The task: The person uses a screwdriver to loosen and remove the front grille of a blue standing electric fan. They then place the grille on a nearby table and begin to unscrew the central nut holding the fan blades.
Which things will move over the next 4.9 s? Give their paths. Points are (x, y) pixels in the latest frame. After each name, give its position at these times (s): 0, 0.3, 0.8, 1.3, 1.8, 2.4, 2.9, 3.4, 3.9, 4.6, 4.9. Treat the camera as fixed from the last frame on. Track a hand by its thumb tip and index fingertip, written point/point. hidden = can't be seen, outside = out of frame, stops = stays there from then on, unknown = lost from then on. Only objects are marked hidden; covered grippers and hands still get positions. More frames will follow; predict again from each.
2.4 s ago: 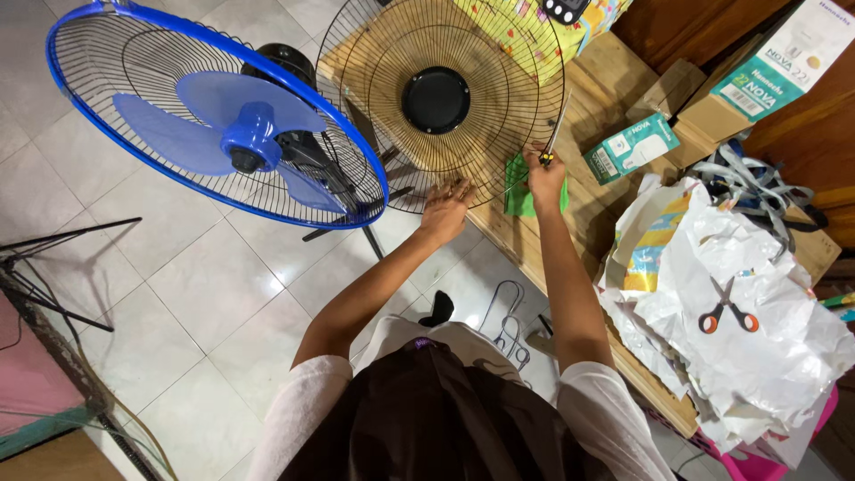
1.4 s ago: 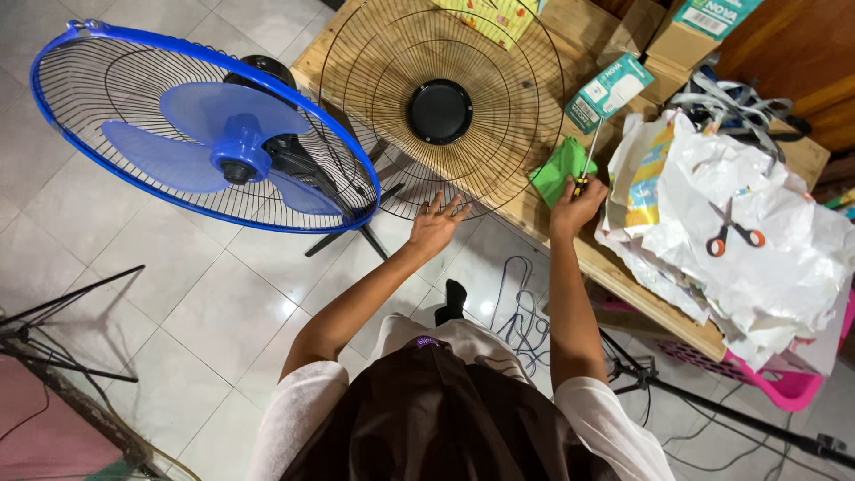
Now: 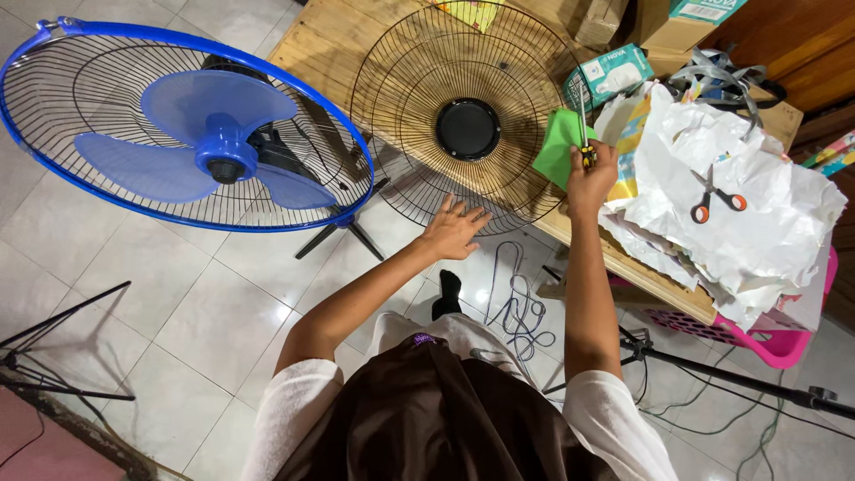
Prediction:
black wire front fan grille: (468, 130) (472, 131) (481, 142) stops
yellow-handled screwdriver: (585, 134) (586, 114) (565, 138) (642, 231) (617, 203) (617, 199) (619, 229) stops
green cloth: (560, 147) (552, 131) (529, 157) (607, 234) (599, 203) (606, 192) (618, 222) stops
blue fan blades: (226, 150) (226, 150) (226, 150) (226, 150) (226, 150) (226, 150) (226, 150) (226, 150) (266, 162) (257, 162) (254, 156)
left hand: (473, 247)/(486, 215) (487, 222)/(485, 190) (481, 181)/(465, 156) (539, 264)/(551, 224) (571, 260)/(585, 226) (575, 250)/(585, 216) (496, 212)/(498, 183) (276, 216)/(230, 187) (274, 169)/(251, 137) (264, 172)/(243, 154) (268, 166)/(250, 151)
right hand: (574, 149)/(587, 143) (572, 128)/(585, 127) (552, 152)/(554, 154) (626, 236)/(636, 238) (603, 212)/(622, 202) (601, 216)/(621, 197) (544, 177)/(555, 162) (345, 210)/(344, 192) (298, 192)/(315, 154) (294, 171)/(294, 136) (295, 165)/(288, 146)

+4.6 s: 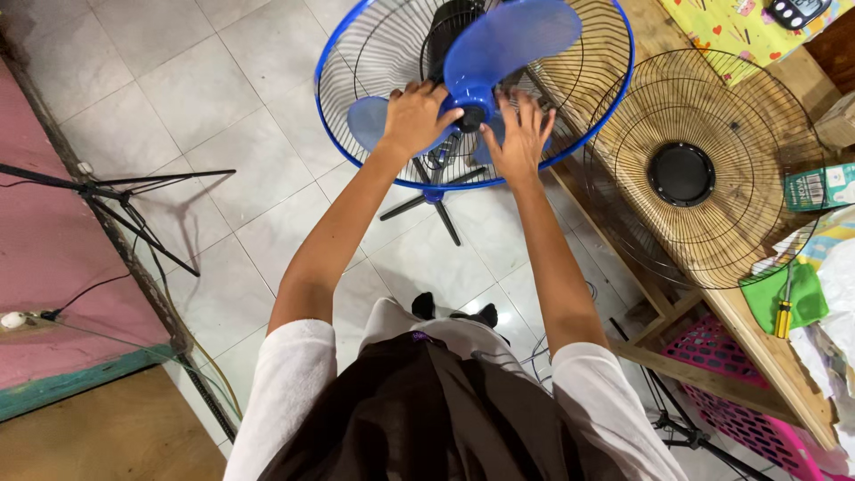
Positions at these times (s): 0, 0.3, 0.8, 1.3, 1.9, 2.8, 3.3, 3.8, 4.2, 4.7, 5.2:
left hand: (460, 114)/(445, 89) (462, 110)/(446, 88) (461, 102)/(456, 73) (461, 97)/(454, 78) (453, 103)/(445, 92) (451, 105)/(447, 86) (449, 106)/(446, 87) (448, 105)/(443, 88) (449, 106)/(442, 91) (448, 106)/(442, 89) (448, 106)/(441, 96)
right hand: (481, 124)/(502, 92) (488, 119)/(497, 99) (465, 121)/(484, 107) (459, 114)/(479, 111) (467, 110)/(478, 122) (471, 130)/(481, 113) (466, 136)/(477, 117) (465, 140)/(485, 118) (466, 137)/(488, 113) (470, 134)/(481, 123) (468, 137)/(485, 116)

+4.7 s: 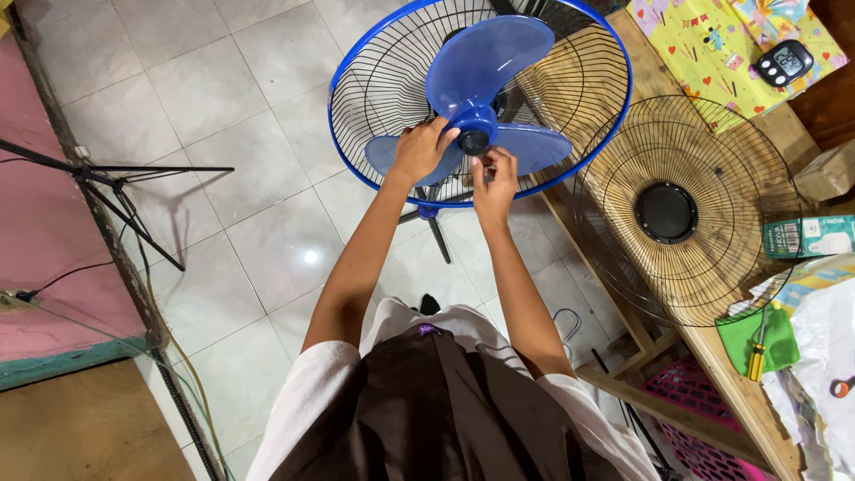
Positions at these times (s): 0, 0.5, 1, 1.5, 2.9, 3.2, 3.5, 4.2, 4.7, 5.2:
right hand: (475, 159)/(487, 150) (473, 162)/(491, 143) (462, 157)/(488, 137) (464, 157)/(487, 136) (477, 151)/(502, 134) (469, 148)/(494, 136) (488, 148)/(488, 144) (480, 145)/(470, 162) (468, 148)/(479, 131) (461, 152)/(487, 146)

